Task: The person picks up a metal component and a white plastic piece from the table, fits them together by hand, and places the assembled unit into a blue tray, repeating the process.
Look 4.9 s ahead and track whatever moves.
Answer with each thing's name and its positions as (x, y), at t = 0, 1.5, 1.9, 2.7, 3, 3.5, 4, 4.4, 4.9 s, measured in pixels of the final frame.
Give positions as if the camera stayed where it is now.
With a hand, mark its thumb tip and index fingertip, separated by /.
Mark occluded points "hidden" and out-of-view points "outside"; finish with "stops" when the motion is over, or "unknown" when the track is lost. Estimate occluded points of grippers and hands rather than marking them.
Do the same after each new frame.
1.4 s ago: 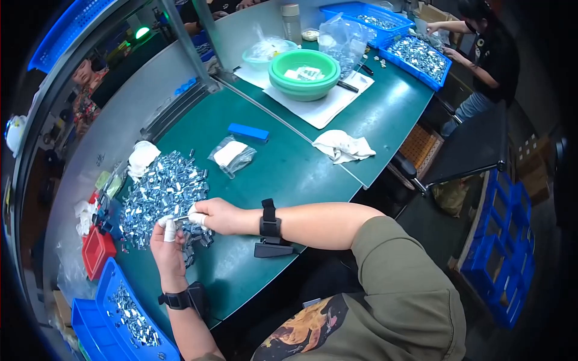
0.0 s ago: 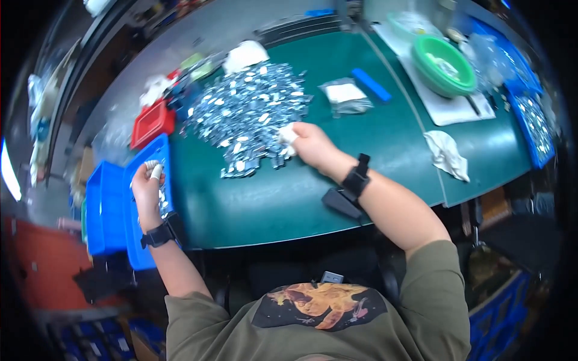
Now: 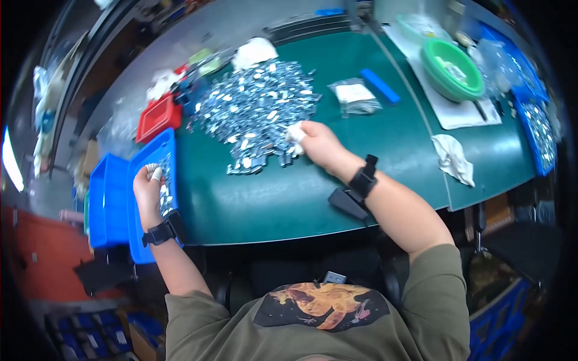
thin metal gauge pin: (288, 131) (273, 132) (271, 136) (274, 136) (293, 125) (299, 124) (274, 132) (274, 135) (279, 134)
small shiny metal sleeve: hidden (263, 125) (265, 131) (267, 133) (240, 112) hidden hidden hidden hidden
left hand: (163, 166)/(162, 163) (261, 128)/(260, 123) (263, 134)/(259, 129) (271, 139)/(268, 131) (250, 119)/(248, 115) (266, 121)/(263, 116) (262, 121)/(263, 117) (264, 131)/(264, 127) (269, 136)/(266, 131)
right hand: (292, 132)/(287, 138) (281, 136)/(285, 139) (276, 137)/(279, 150) (279, 138)/(277, 152) (296, 129)/(291, 137) (300, 132)/(295, 134) (283, 138)/(285, 139) (283, 140)/(287, 143) (284, 130)/(286, 137)

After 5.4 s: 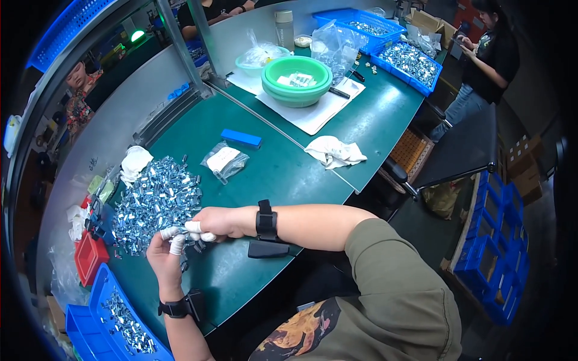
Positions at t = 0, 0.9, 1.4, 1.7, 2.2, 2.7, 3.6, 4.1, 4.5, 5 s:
thin metal gauge pin: (185, 231) (183, 230) (192, 217) (189, 215) (191, 217) (192, 218) (195, 213) (193, 213) (192, 212) (181, 225)
small shiny metal sleeve: hidden hidden hidden hidden (159, 229) (184, 222) (180, 224) (169, 218) hidden hidden
left hand: (179, 235)/(175, 229) (183, 235)/(179, 227) (125, 278)/(120, 273) (123, 285)/(116, 281) (164, 230)/(161, 226) (183, 225)/(179, 217) (192, 230)/(177, 210) (179, 225)/(169, 212) (177, 236)/(175, 233) (172, 232)/(169, 226)
right hand: (187, 224)/(194, 235) (185, 229)/(192, 237) (192, 216)/(196, 225) (192, 216)/(195, 224) (196, 219)/(194, 223) (198, 218)/(196, 218) (198, 211)/(198, 220) (196, 208)/(196, 220) (195, 214)/(193, 215) (190, 223)/(190, 221)

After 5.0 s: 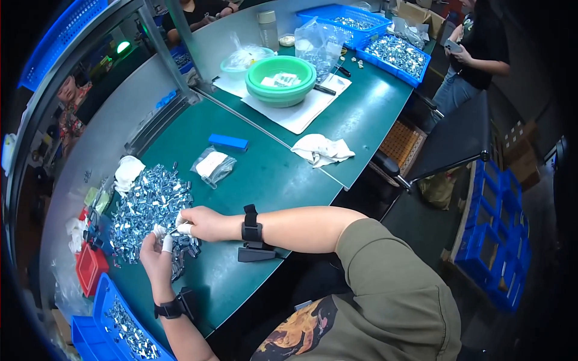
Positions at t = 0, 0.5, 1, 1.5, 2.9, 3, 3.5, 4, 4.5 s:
thin metal gauge pin: (174, 231) (179, 232) (184, 237) (173, 228) (171, 228) (169, 230) (176, 219) (173, 226) (170, 233)
small shiny metal sleeve: (167, 232) (175, 235) (180, 241) (166, 228) (166, 230) (158, 234) (115, 329) hidden hidden
left hand: (167, 239)/(163, 233) (175, 244)/(171, 235) (182, 247)/(178, 240) (167, 233)/(167, 227) (167, 234)/(166, 227) (157, 240)/(155, 233) (118, 325)/(113, 320) (168, 242)/(162, 241) (156, 231)/(154, 224)
right hand: (182, 229)/(182, 226) (188, 229)/(187, 225) (191, 238)/(191, 235) (180, 226)/(181, 229) (174, 227)/(181, 238) (175, 228)/(181, 238) (181, 221)/(179, 226) (184, 228)/(176, 227) (178, 232)/(180, 232)

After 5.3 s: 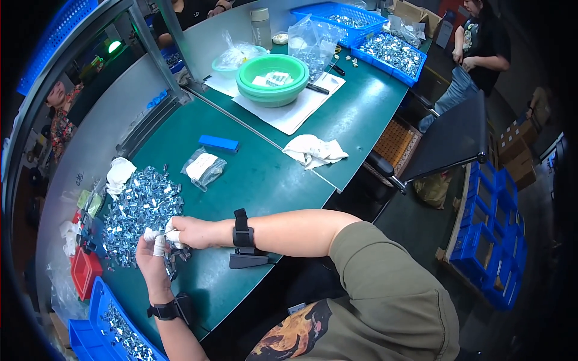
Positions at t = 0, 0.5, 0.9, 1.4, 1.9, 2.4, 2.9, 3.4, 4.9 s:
thin metal gauge pin: (164, 235) (163, 238) (167, 236) (175, 214) (169, 225) (163, 235) stops
small shiny metal sleeve: hidden hidden hidden hidden (149, 231) (155, 232) (162, 233) (160, 234) hidden
left hand: (165, 239)/(159, 235) (164, 242)/(159, 236) (168, 244)/(162, 237) (156, 237)/(154, 233) (154, 233)/(153, 232) (152, 233)/(153, 227) (165, 238)/(163, 230) (163, 238)/(160, 230) unknown
right hand: (167, 233)/(172, 239) (168, 237)/(175, 248) (170, 233)/(175, 245) (183, 217)/(179, 220) (173, 225)/(178, 227) (175, 232)/(174, 231) (174, 232)/(177, 234) (169, 233)/(176, 243) (170, 233)/(178, 236)

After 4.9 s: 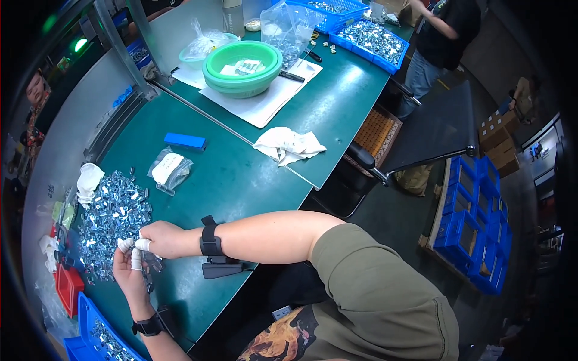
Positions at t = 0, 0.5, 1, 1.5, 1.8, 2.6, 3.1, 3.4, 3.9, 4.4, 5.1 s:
small shiny metal sleeve: hidden (131, 246) (133, 247) (133, 248) (140, 243) (101, 284) hidden hidden hidden hidden hidden
small shiny metal sleeve: hidden hidden hidden hidden hidden hidden hidden (123, 255) (115, 248) (125, 248) (134, 244)

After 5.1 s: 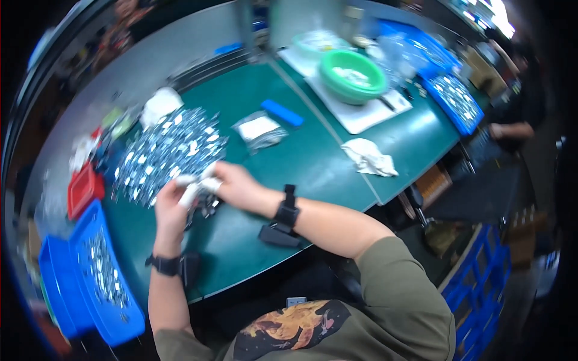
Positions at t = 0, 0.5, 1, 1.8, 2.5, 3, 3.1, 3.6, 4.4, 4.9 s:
thin metal gauge pin: (199, 183) (211, 182) (212, 177) (202, 185) (195, 183) (195, 189) (195, 188) (201, 183) (204, 179) (208, 187)
small shiny metal sleeve: (193, 183) (173, 182) hidden hidden hidden hidden hidden hidden hidden hidden
small shiny metal sleeve: hidden hidden (193, 203) (189, 186) (188, 184) (189, 189) (167, 192) (93, 261) hidden hidden
small shiny metal sleeve: hidden hidden hidden hidden hidden hidden hidden hidden (192, 180) (200, 189)
left hand: (196, 187)/(196, 179) (180, 185)/(177, 178) (192, 206)/(189, 197) (191, 192)/(191, 186) (191, 191)/(188, 182) (186, 195)/(184, 186) (168, 198)/(167, 189) (96, 259)/(92, 257) (189, 183)/(189, 176) (203, 194)/(197, 177)
right hand: (205, 181)/(204, 182) (215, 178)/(214, 192) (216, 171)/(215, 181) (209, 183)/(209, 185) (201, 177)/(203, 191) (200, 188)/(202, 201) (203, 188)/(202, 195) (203, 186)/(203, 191) (211, 182)/(208, 181) (212, 186)/(213, 198)

